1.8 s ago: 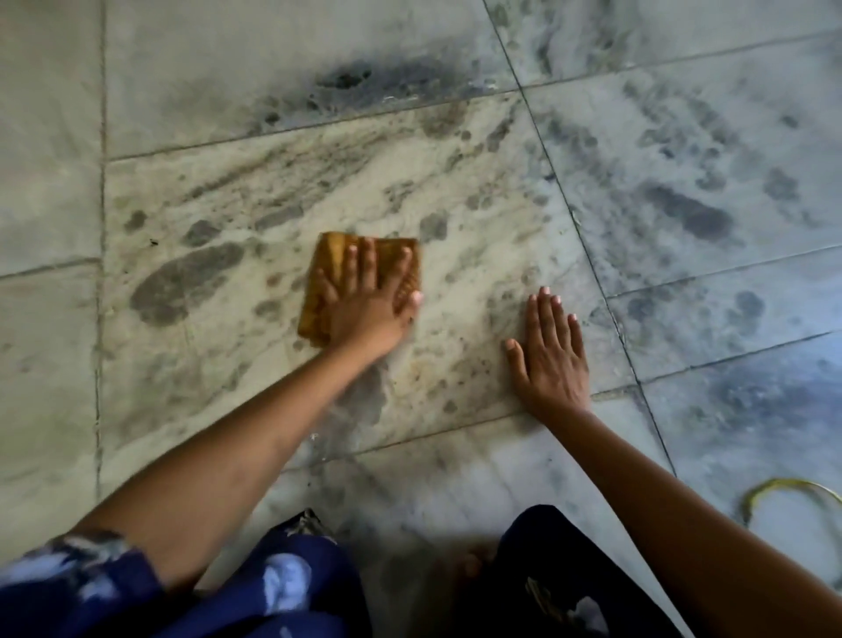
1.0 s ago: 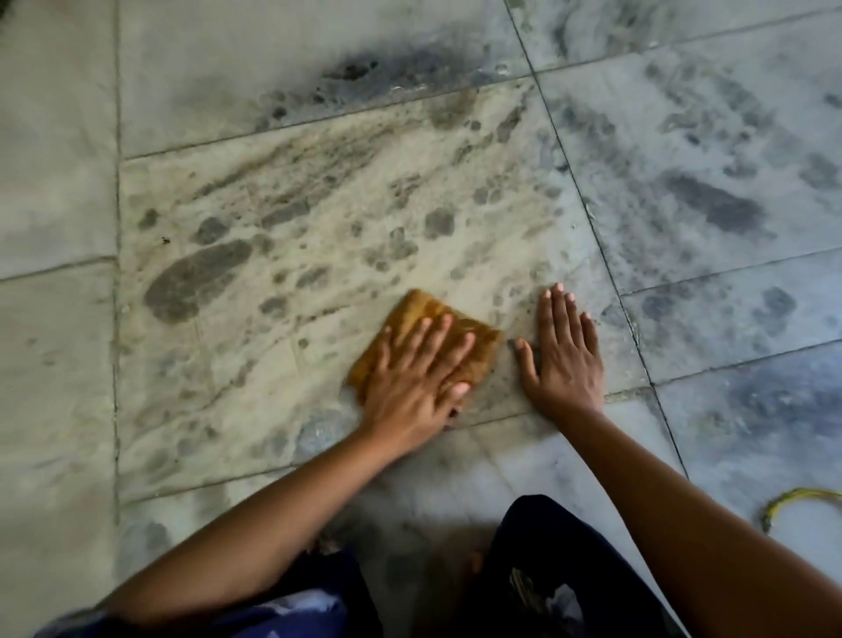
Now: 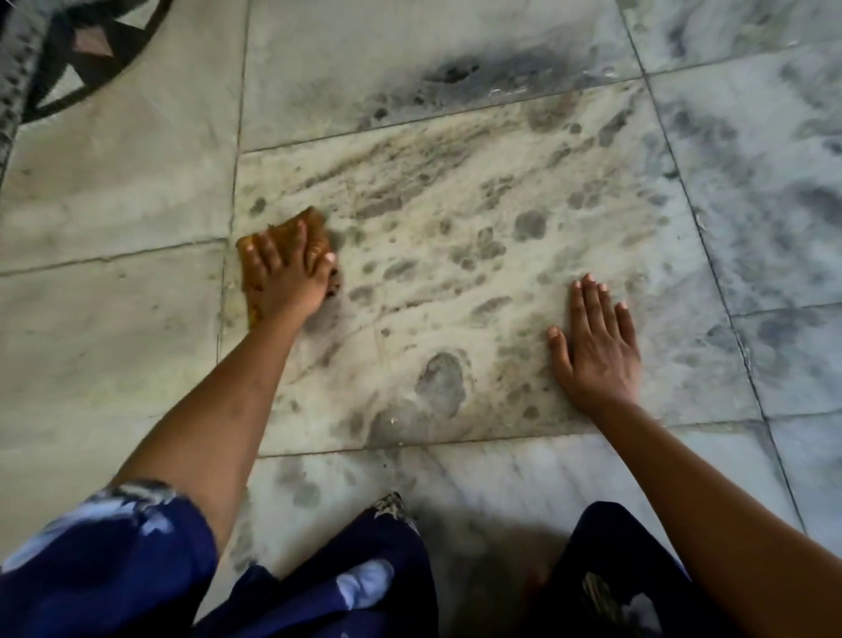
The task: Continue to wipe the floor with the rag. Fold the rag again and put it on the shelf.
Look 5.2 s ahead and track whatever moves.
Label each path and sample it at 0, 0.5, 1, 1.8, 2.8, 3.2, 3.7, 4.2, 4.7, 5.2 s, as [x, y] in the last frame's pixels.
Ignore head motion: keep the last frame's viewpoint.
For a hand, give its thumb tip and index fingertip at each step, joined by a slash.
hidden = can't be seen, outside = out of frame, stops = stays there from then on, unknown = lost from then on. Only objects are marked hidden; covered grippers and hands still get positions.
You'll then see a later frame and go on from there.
orange-brown patterned rag: [286, 267] [400, 359] [308, 346] [371, 292] hidden hidden hidden hidden hidden hidden
left hand: [332, 253]/[300, 226] [445, 382]/[450, 334] [344, 364]/[344, 315] [326, 248]/[370, 256] unknown
right hand: [555, 326]/[582, 281] [551, 328]/[580, 280] [550, 335]/[582, 288] [503, 268]/[518, 211] unknown

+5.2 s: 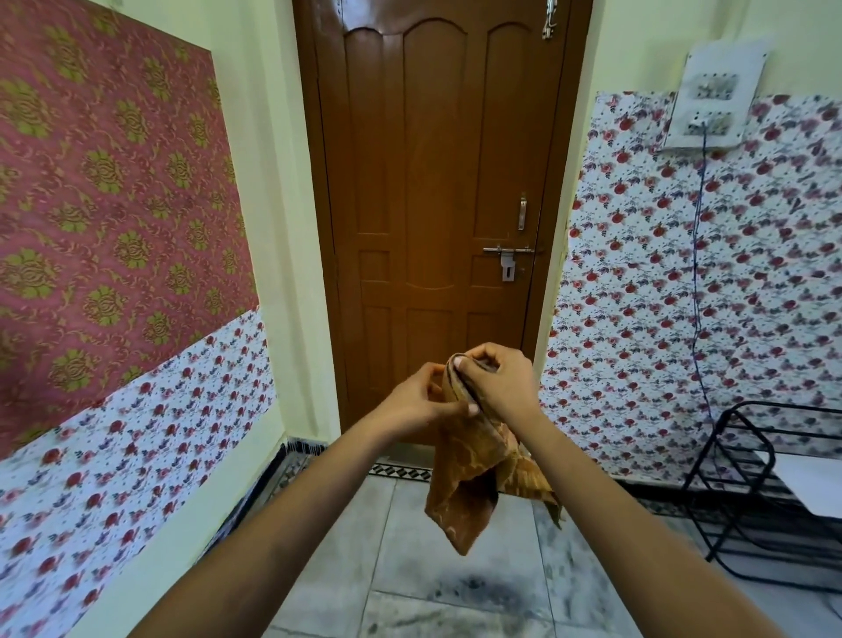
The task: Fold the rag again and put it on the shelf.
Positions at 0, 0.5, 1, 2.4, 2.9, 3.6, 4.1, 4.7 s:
orange-brown patterned rag: [476, 458] [482, 439] [431, 436] [450, 391] [439, 414] [478, 433] [452, 366] [429, 424]
left hand: [476, 402]/[457, 372] [470, 407]/[455, 346] [410, 362]/[450, 362] [459, 321]/[463, 310] [435, 322]/[443, 307] [474, 343]/[459, 336] [450, 264]/[442, 274] [383, 362]/[381, 359]
right hand: [461, 355]/[462, 362] [475, 348]/[477, 356] [478, 378]/[476, 377] [446, 309]/[479, 284] [454, 328]/[453, 326] [465, 322]/[463, 336] [454, 434]/[449, 428] [496, 388]/[493, 401]

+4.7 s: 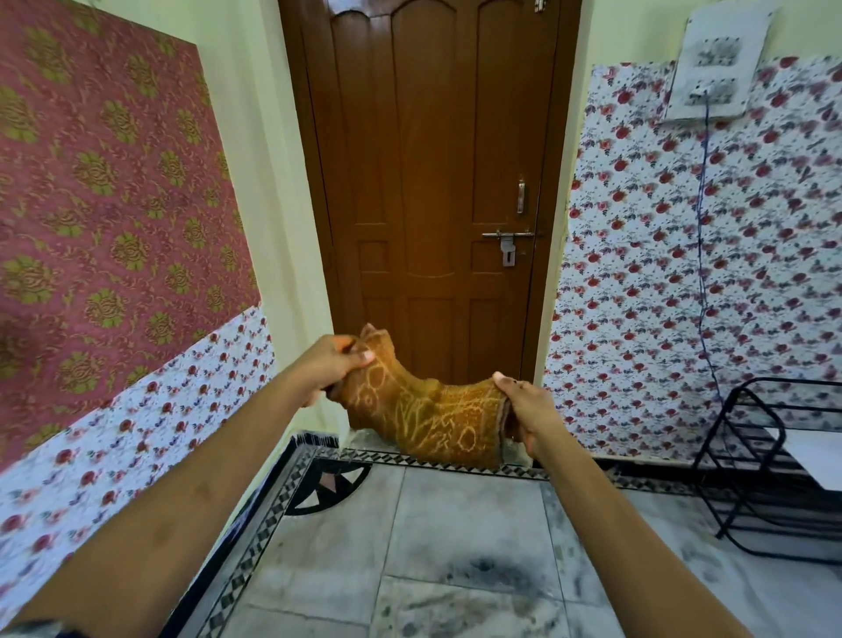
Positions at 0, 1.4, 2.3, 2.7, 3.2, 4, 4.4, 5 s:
orange-brown patterned rag: [424, 413] [442, 421] [439, 454] [492, 483] [710, 468] outside outside outside
left hand: [374, 354]/[373, 350] [442, 394]/[437, 385] [419, 420]/[409, 425] [477, 447]/[470, 453] [686, 437]/[670, 440] outside outside outside
right hand: [491, 375]/[489, 388] [477, 348]/[450, 370] [455, 424]/[467, 440] [505, 459]/[516, 470] [724, 443]/[725, 454] outside outside outside

